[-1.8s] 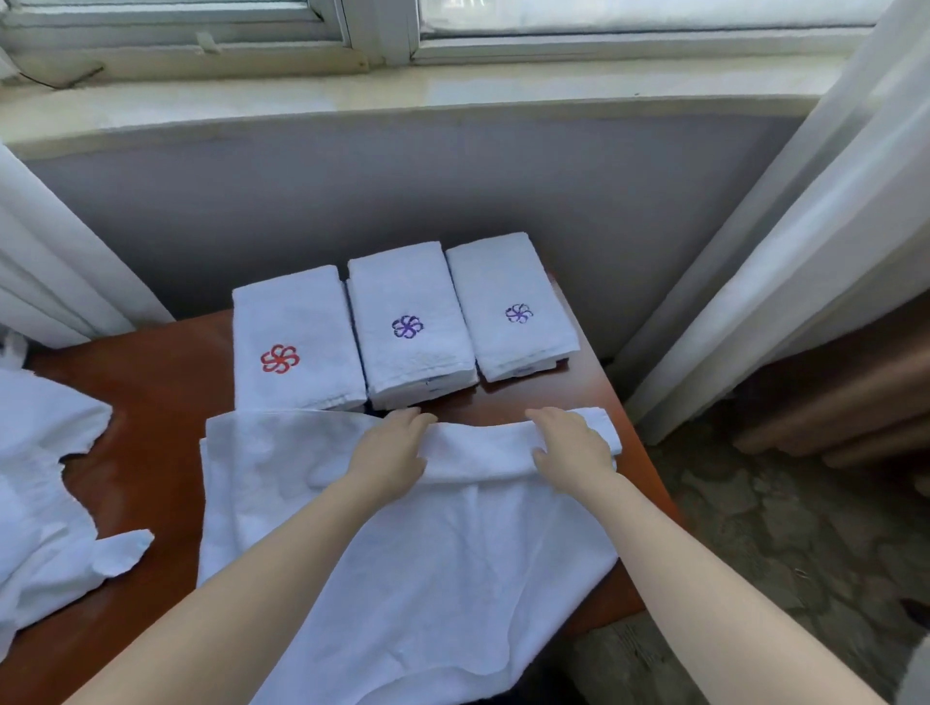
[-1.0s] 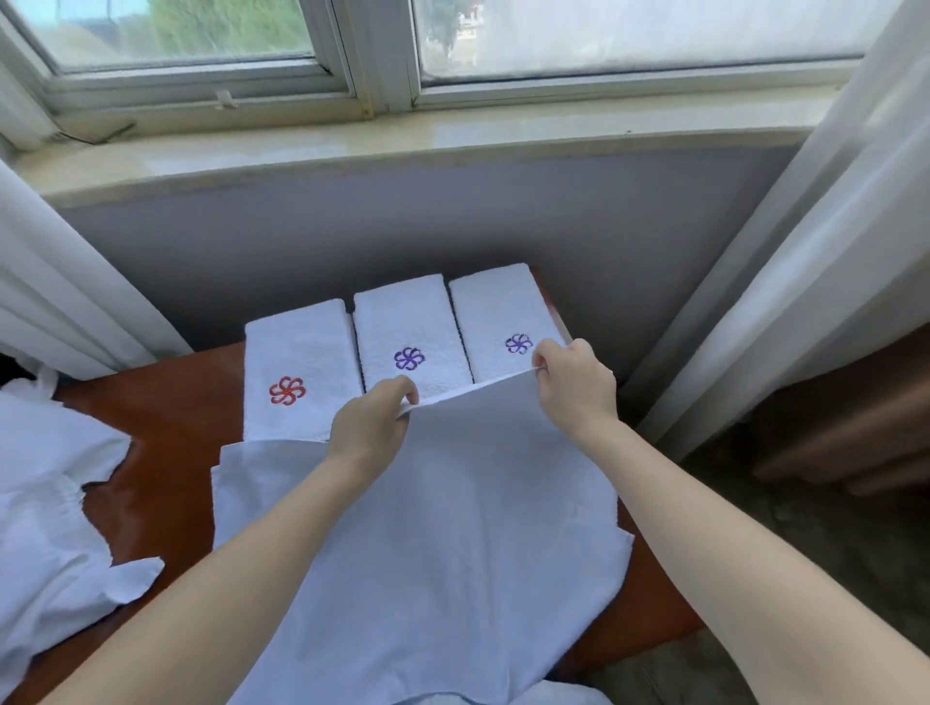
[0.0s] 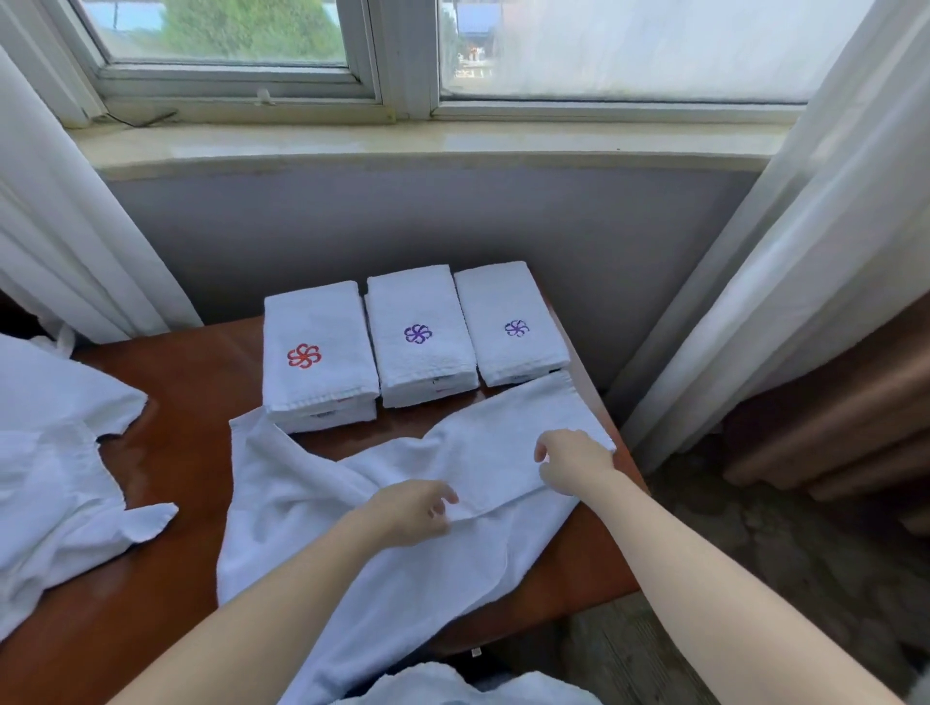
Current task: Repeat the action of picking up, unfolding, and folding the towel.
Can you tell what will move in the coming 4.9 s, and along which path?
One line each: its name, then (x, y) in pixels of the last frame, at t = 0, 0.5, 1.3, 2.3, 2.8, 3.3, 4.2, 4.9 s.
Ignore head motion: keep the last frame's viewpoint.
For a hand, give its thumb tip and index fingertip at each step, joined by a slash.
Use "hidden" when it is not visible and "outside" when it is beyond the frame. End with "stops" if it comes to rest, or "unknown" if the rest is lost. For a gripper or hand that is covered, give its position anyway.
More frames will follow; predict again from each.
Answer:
white towel with dark blue flower: (400, 538) (409, 552) (409, 552) (389, 553) (338, 556) (288, 574) (349, 541) (335, 548)
left hand: (447, 521)/(456, 500) (296, 489)/(314, 479) (208, 507)/(225, 495) (230, 539)/(236, 526) (140, 512)/(153, 540) (38, 582)/(35, 620) (138, 525)/(158, 516) (424, 529)/(430, 530)
right hand: (553, 458)/(537, 454) (371, 452)/(361, 446) (219, 460)/(210, 458) (240, 478)/(234, 489) (106, 417)/(116, 430) (49, 467)/(55, 471) (236, 475)/(222, 478) (496, 506)/(477, 511)

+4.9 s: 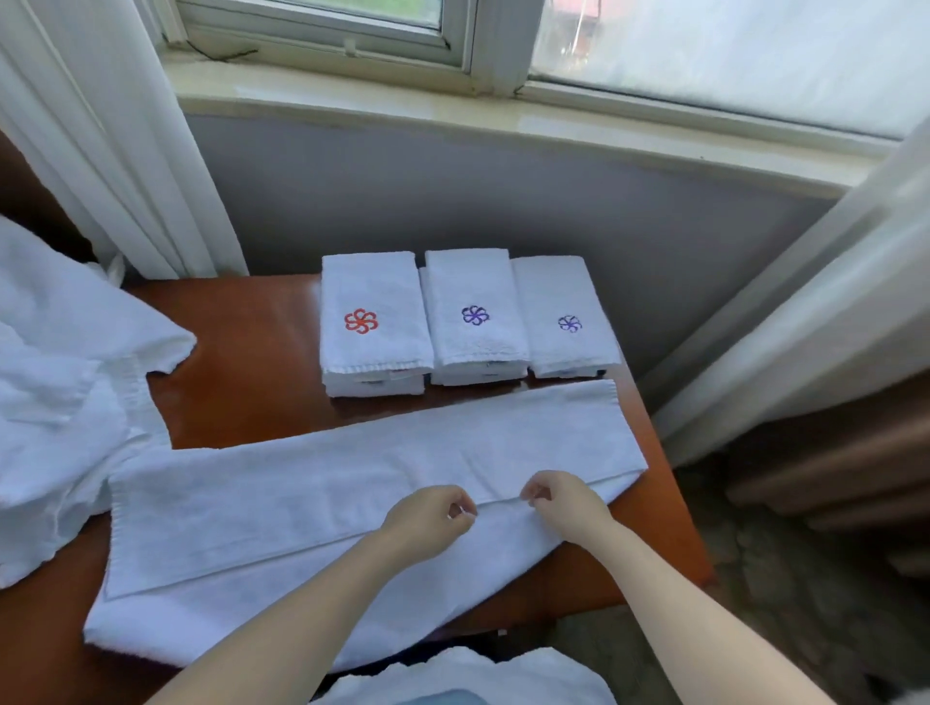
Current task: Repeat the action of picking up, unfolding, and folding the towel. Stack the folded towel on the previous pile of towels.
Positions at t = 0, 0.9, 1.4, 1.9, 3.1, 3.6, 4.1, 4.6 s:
white towel with dark blue flower: (371, 516) (385, 513) (402, 504) (389, 489) (448, 481) (448, 481) (418, 469) (411, 456)
left hand: (471, 511)/(475, 513) (521, 550)/(515, 541) (529, 566)/(525, 552) (504, 430)/(508, 439) (300, 518)/(299, 482) (244, 550)/(246, 522) (201, 556)/(223, 545) (180, 635)/(185, 568)
right hand: (540, 499)/(522, 501) (619, 511)/(609, 497) (676, 542)/(657, 532) (643, 433)/(638, 415) (352, 478)/(334, 452) (282, 524)/(262, 508) (252, 548)/(247, 542) (244, 529)/(249, 533)

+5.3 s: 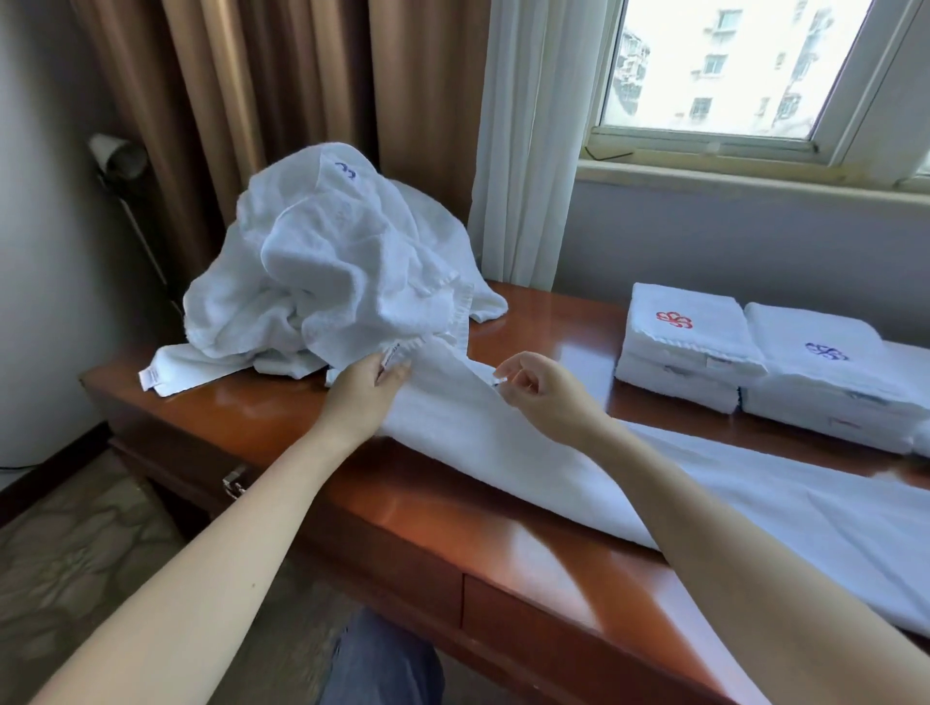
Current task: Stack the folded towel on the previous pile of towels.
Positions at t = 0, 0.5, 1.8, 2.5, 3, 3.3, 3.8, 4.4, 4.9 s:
white towel with dark blue flower: (668, 480) (667, 496) (575, 471) (575, 471) (605, 474) (585, 472) (588, 479) (678, 499) (678, 499)
left hand: (408, 359)/(393, 388) (382, 389)/(372, 400) (886, 558)/(883, 515) outside outside (798, 426)/(818, 436) (679, 455)/(705, 449) (729, 503)/(709, 446) (777, 503)/(750, 449)
right hand: (501, 383)/(498, 378) (525, 405)/(516, 391) outside outside outside (840, 469)/outside (792, 478)/(778, 432) (739, 497)/(752, 455) (788, 506)/(799, 463)

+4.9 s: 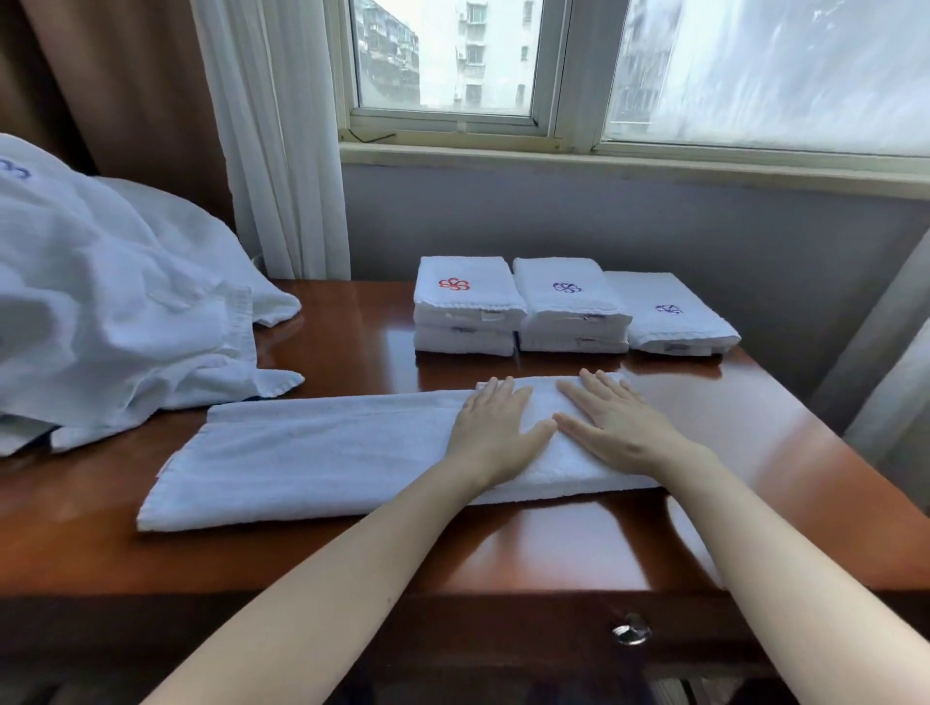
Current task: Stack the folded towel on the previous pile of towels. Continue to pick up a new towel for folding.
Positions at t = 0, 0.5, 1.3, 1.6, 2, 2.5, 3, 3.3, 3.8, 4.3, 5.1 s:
white towel with dark blue flower: (400, 451) (400, 451) (424, 442) (484, 435) (566, 433) (568, 436) (581, 439) (586, 443) (575, 441) (563, 442) (559, 479)
left hand: (548, 415)/(526, 378) (278, 418)/(272, 383) (251, 384)/(235, 356) (397, 328)/(369, 284) (592, 327)/(590, 334) (598, 331)/(605, 363) (568, 380)/(572, 361) (602, 413)/(583, 384) (633, 454)/(575, 376) (542, 415)/(526, 397) (514, 461)/(469, 390)
right hand: (556, 415)/(562, 378) (320, 437)/(318, 397) (303, 420)/(307, 386) (404, 307)/(390, 324) (559, 327)/(541, 326) (642, 407)/(638, 385) (680, 393)/(680, 348) (706, 398)/(702, 359) (622, 391)/(607, 376) (621, 406)/(617, 382) (591, 465)/(599, 402)

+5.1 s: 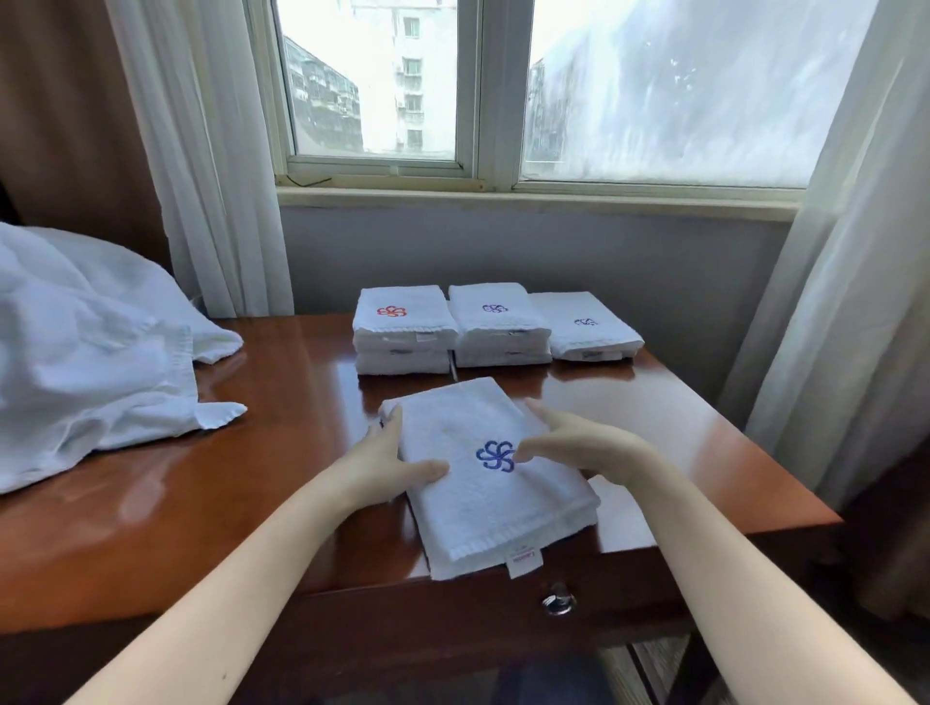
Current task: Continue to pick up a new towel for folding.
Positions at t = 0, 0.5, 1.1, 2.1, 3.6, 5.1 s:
white towel with dark blue flower: (487, 472) (483, 479) (487, 492) (619, 282) (607, 296) (607, 296)
left hand: (447, 462)/(406, 404) (426, 484)/(410, 422) (425, 498)/(430, 411) (562, 298)/(568, 239) (542, 316)/(534, 297) outside
right hand: (515, 457)/(522, 404) (534, 465)/(505, 407) (547, 511)/(510, 424) (669, 303)/(651, 254) (597, 305)/(586, 280) (57, 330)/(34, 293)

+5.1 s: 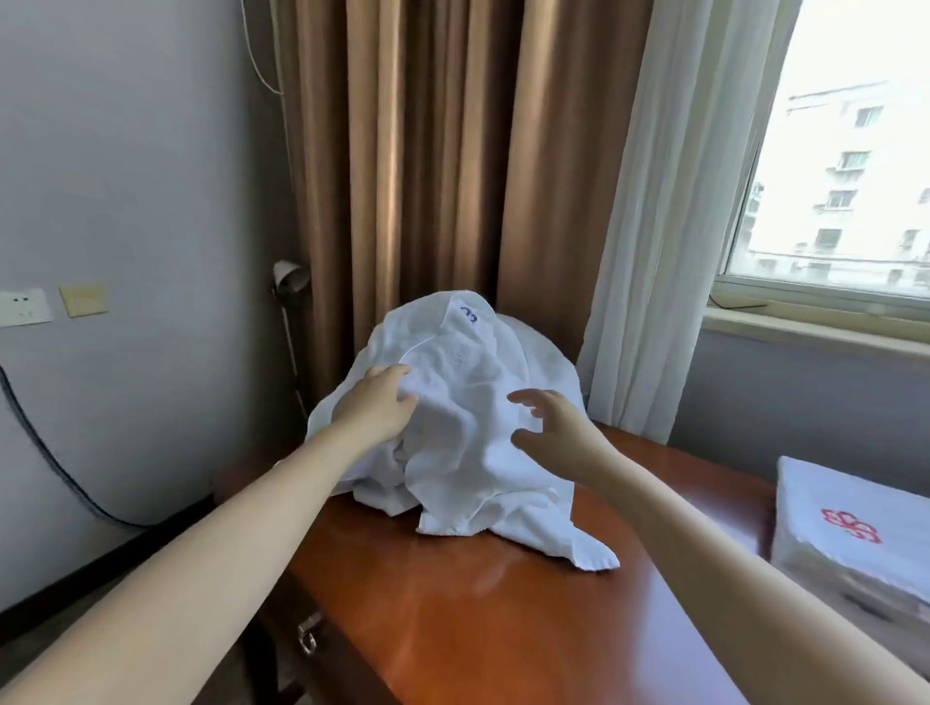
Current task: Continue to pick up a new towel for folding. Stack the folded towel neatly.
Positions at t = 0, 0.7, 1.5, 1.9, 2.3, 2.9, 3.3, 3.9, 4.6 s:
white towel with blue flower: (450, 400) (444, 405) (448, 398) (486, 413) (549, 428) (739, 493) outside outside outside
left hand: (411, 390)/(408, 361) (410, 388)/(391, 384) (514, 375)/(532, 374) (503, 363)/(516, 344) (582, 195)/(587, 212) (866, 60)/(907, 65) unknown
right hand: (513, 429)/(508, 391) (498, 451)/(493, 406) (516, 390)/(512, 326) (592, 321)/(586, 324) (770, 213)/(763, 227) outside unknown

